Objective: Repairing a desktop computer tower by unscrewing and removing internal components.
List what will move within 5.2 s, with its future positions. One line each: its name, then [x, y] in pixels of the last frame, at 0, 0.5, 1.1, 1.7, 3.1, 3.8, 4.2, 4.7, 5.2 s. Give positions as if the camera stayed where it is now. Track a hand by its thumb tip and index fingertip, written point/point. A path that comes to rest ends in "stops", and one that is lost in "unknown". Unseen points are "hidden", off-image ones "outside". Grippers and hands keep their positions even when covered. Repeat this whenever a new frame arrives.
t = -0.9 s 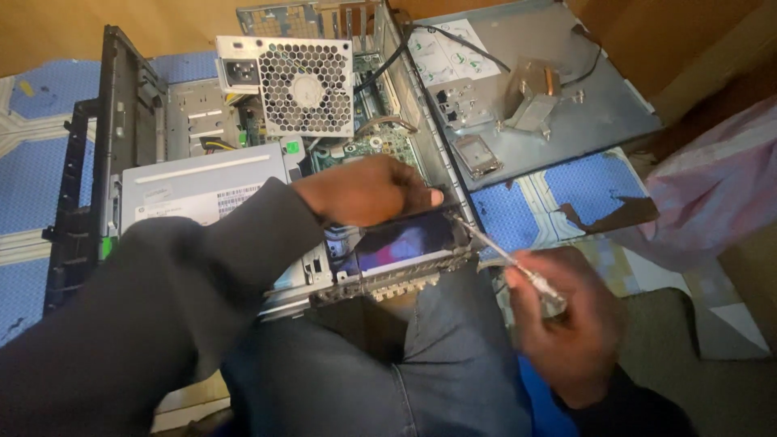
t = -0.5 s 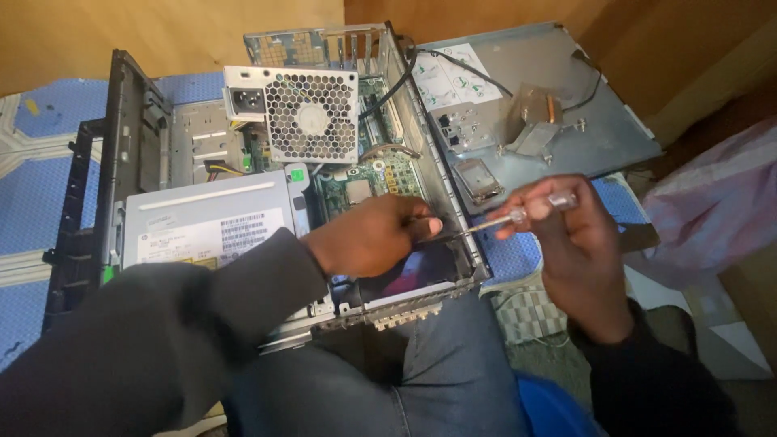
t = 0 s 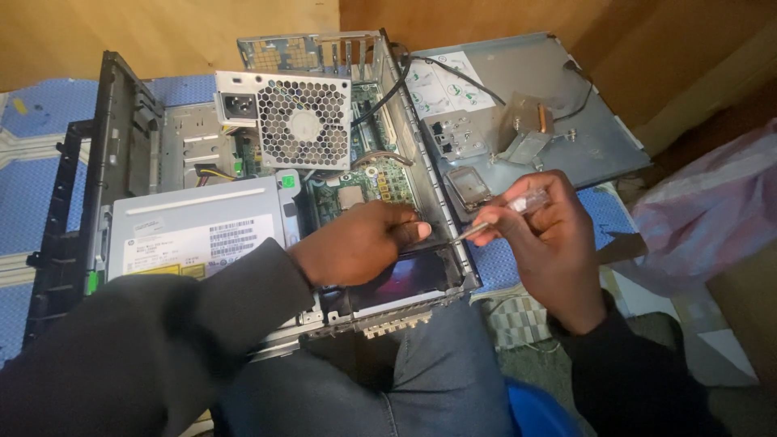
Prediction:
clear-handled screwdriver: [500, 217] [495, 223] [498, 230] [484, 310] [473, 304] [478, 304] [473, 305] [470, 306] [478, 305]
left hand: [428, 228]/[415, 241] [428, 263]/[441, 227] [415, 261]/[429, 242] [415, 264]/[429, 251] [431, 259]/[445, 247] [434, 256]/[448, 245] [429, 255]/[446, 247] stops
right hand: [498, 207]/[508, 197] [511, 199]/[516, 198] [518, 218]/[521, 211] [483, 318]/[493, 303] [475, 333]/[486, 312] [477, 333]/[486, 307] [468, 335]/[487, 321] [471, 329]/[488, 320] [469, 343]/[476, 323]

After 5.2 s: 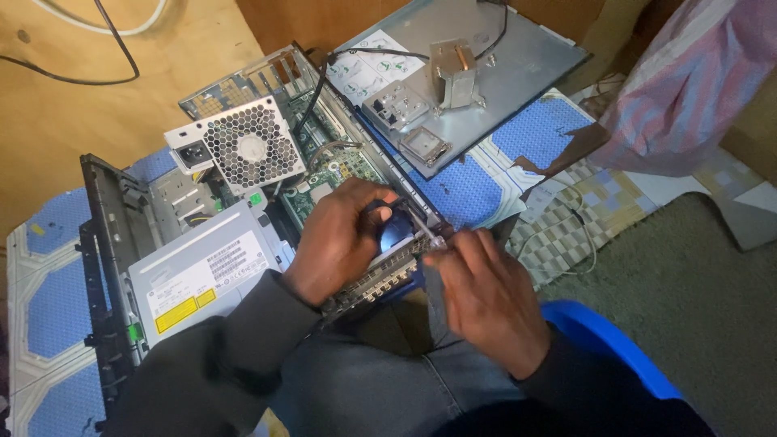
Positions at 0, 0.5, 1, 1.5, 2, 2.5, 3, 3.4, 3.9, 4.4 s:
clear-handled screwdriver: [435, 239] [440, 236] [443, 237] [466, 191] [452, 191] [449, 190] [452, 187] [472, 170] [431, 202] [410, 210]
left hand: [379, 215]/[393, 201] [381, 216]/[394, 201] [381, 213]/[393, 200] [387, 214]/[396, 197] [388, 215]/[402, 195] [390, 212]/[399, 198] [396, 214]/[404, 193] [391, 215]/[397, 193] [376, 218]/[378, 201] [364, 208]/[367, 215]
right hand: [440, 273]/[438, 254] [451, 272]/[449, 260] [454, 256]/[445, 230] [463, 196]/[471, 185] [454, 186]/[462, 180] [457, 172]/[456, 175] [457, 176]/[457, 174] [487, 150]/[481, 156] [420, 216]/[409, 203] [412, 224]/[414, 212]

